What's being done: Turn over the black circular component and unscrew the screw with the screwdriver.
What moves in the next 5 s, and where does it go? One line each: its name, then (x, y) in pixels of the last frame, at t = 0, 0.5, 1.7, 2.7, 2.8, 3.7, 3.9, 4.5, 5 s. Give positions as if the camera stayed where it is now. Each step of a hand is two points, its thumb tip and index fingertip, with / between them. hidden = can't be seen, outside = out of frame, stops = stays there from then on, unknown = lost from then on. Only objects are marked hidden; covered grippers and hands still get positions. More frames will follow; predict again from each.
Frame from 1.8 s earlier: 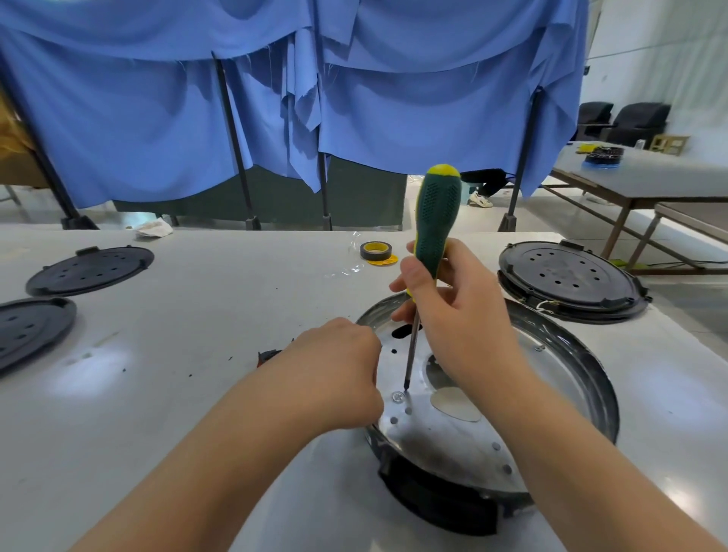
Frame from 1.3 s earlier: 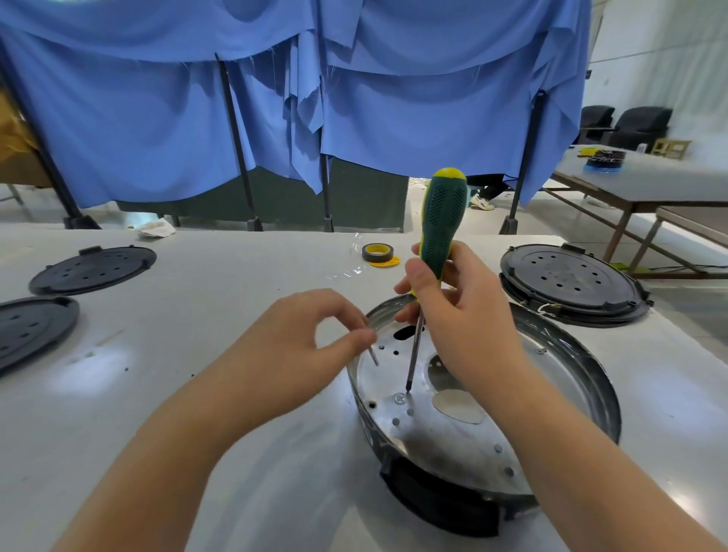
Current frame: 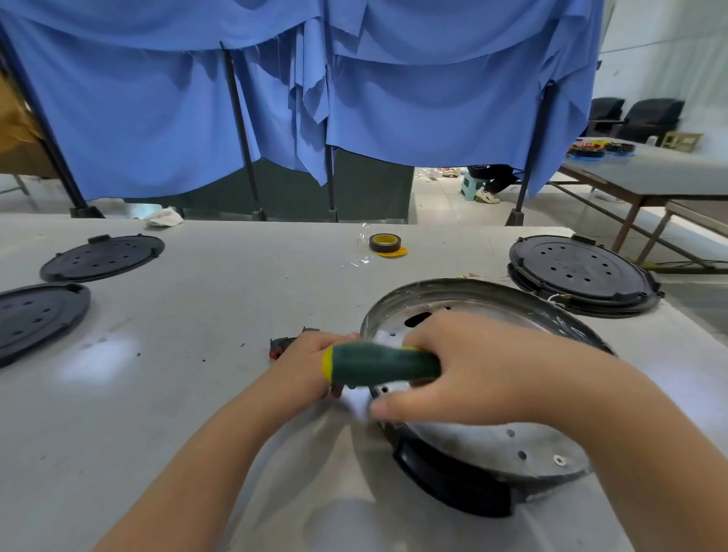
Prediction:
green and yellow screwdriver: (415, 365) (422, 361) (436, 359) (489, 230) (474, 243) (444, 244) (446, 247) (530, 229) (506, 360)
black circular housing with metal plate: (489, 389) (501, 370) (501, 366) (487, 373) (488, 375) (485, 376) (487, 379) (490, 376) (457, 349)
left hand: (357, 343)/(363, 381) (373, 365)/(378, 385) (388, 371)/(411, 372) (382, 326)/(399, 389) (383, 329)/(402, 395) (381, 332)/(401, 396) (383, 331)/(404, 399) (396, 341)/(386, 395) (375, 337)/(376, 345)
right hand: (372, 410)/(422, 389) (416, 385)/(445, 385) (413, 391)/(447, 389) (473, 195)/(464, 204) (459, 206)/(452, 215) (437, 245)/(426, 217) (411, 261)/(439, 223) (504, 188)/(493, 197) (479, 427)/(472, 395)

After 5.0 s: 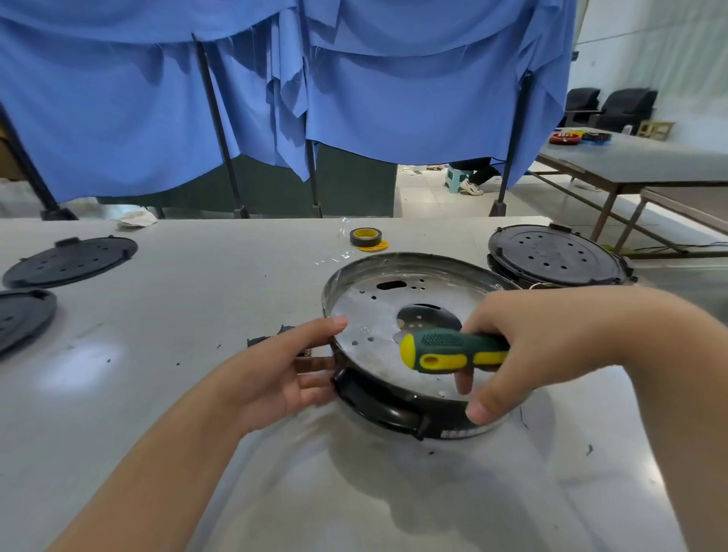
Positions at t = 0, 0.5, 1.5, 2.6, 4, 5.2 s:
green and yellow screwdriver: (478, 351) (452, 378) (467, 376) (497, 325) (406, 336) (422, 270)
black circular housing with metal plate: (432, 341) (429, 346) (439, 351) (445, 339) (434, 356) (439, 359)
left hand: (350, 332)/(353, 341) (324, 299)/(342, 318) (329, 297)/(359, 316) (339, 367)/(354, 339) (341, 350)/(352, 332) (347, 359)/(353, 299)
right hand: (451, 419)/(446, 387) (422, 427)/(441, 414) (448, 439)/(459, 420) (462, 368)/(466, 360) (359, 372)/(401, 365) (418, 222)/(394, 234)

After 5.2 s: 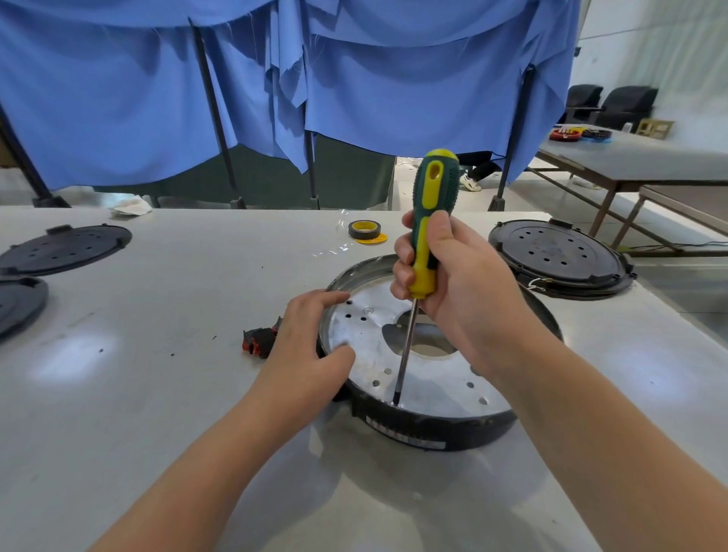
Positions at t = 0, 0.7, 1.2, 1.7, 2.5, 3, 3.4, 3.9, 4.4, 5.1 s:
green and yellow screwdriver: (424, 262) (436, 244) (428, 250) (403, 254) (400, 255) (414, 254) (405, 255) (411, 256) (405, 256) (405, 253)
left hand: (346, 351)/(353, 290) (360, 358)/(398, 311) (415, 346)/(436, 338) (407, 344)/(425, 337) (404, 345)/(416, 345) (417, 353)/(419, 348) (400, 353)/(428, 335) (410, 360)/(423, 346) (425, 353)/(413, 342) (406, 349)/(421, 340)
right hand: (421, 212)/(396, 224) (362, 235)/(430, 287) (372, 222)/(403, 262) (379, 266)/(415, 230) (393, 259)/(388, 230) (389, 272)/(387, 235) (402, 255)/(372, 223) (403, 282)/(386, 241) (393, 288)/(368, 236) (396, 272)/(375, 236)

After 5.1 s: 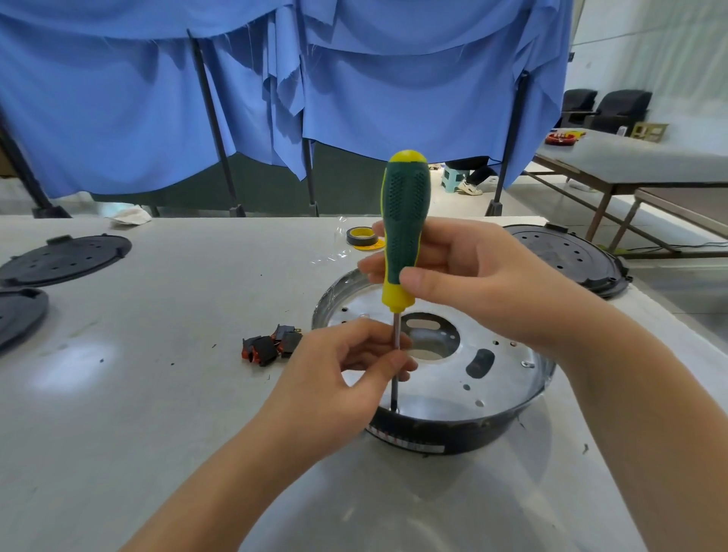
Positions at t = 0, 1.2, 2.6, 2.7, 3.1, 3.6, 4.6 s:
green and yellow screwdriver: (400, 262) (403, 262) (405, 262) (401, 261) (405, 262) (419, 263) (391, 261)
left hand: (403, 356)/(417, 347) (408, 357)/(421, 347) (415, 363)/(411, 360) (425, 366)/(402, 361) (419, 365)/(405, 363) (420, 364)/(419, 359) (412, 361)/(421, 356)
right hand: (391, 281)/(371, 245) (392, 290)/(375, 248) (379, 304)/(362, 252) (389, 298)/(372, 255) (380, 305)/(362, 253) (389, 309)/(370, 234) (391, 295)/(371, 258)

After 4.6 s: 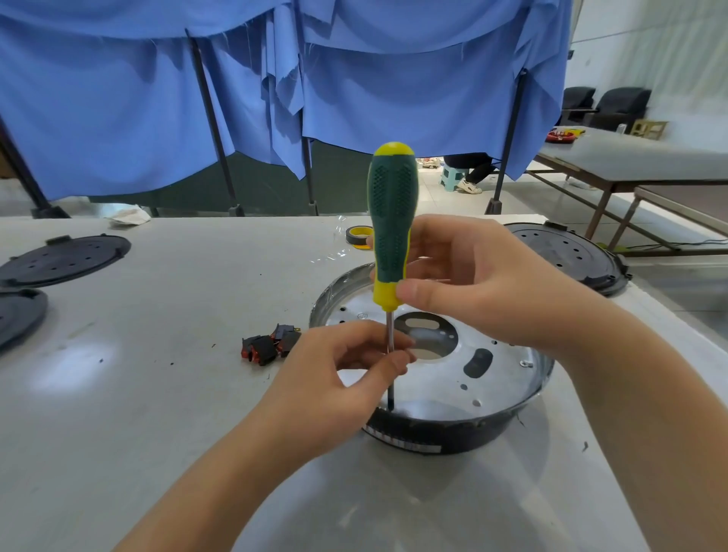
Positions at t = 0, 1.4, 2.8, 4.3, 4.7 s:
green and yellow screwdriver: (389, 259) (439, 243) (437, 242) (416, 241) (415, 282)
long silver screw: (390, 410) hidden hidden (285, 343) (291, 368)
left hand: (411, 360)/(420, 354) (417, 402)/(404, 393) (401, 397)/(397, 395) (270, 328)/(277, 332) (278, 353)/(279, 361)
right hand: (389, 293)/(370, 257) (411, 274)/(412, 241) (409, 271)/(409, 238) (395, 254)/(393, 239) (394, 303)/(386, 277)

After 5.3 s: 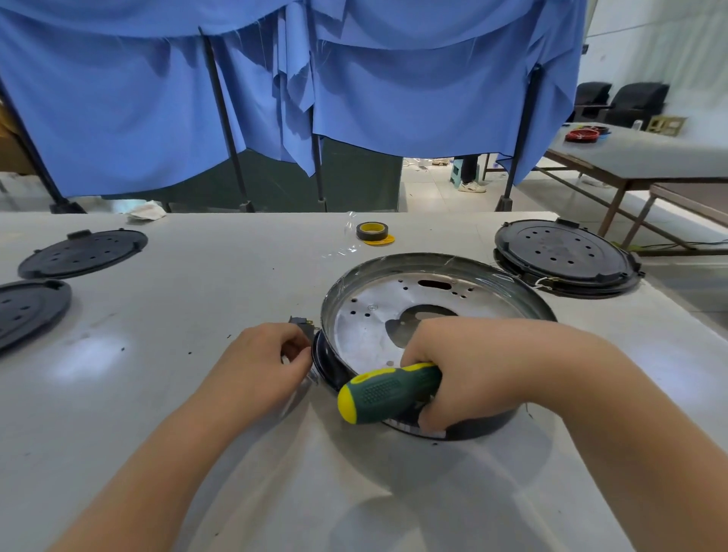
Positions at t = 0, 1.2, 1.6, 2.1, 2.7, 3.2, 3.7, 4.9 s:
green and yellow screwdriver: (415, 385) (459, 326) (456, 335) (441, 358) (387, 395) (409, 364) (431, 296) (422, 267)
black circular housing with metal plate: (437, 345) (438, 327) (438, 331) (442, 336) (462, 371) (457, 347) (448, 362) (447, 369)
left hand: (310, 348)/(311, 360) (378, 419)/(383, 418) (286, 364)/(290, 366) (322, 318)/(325, 346) (347, 340)/(337, 322) (381, 360)/(349, 313) (364, 352)/(327, 293) (332, 362)/(362, 321)
right hand: (419, 418)/(433, 397) (431, 367)/(458, 357) (429, 375)/(461, 364) (433, 391)/(454, 376) (363, 447)/(395, 414) (392, 391)/(434, 380) (387, 318)/(408, 327) (409, 247)/(387, 247)

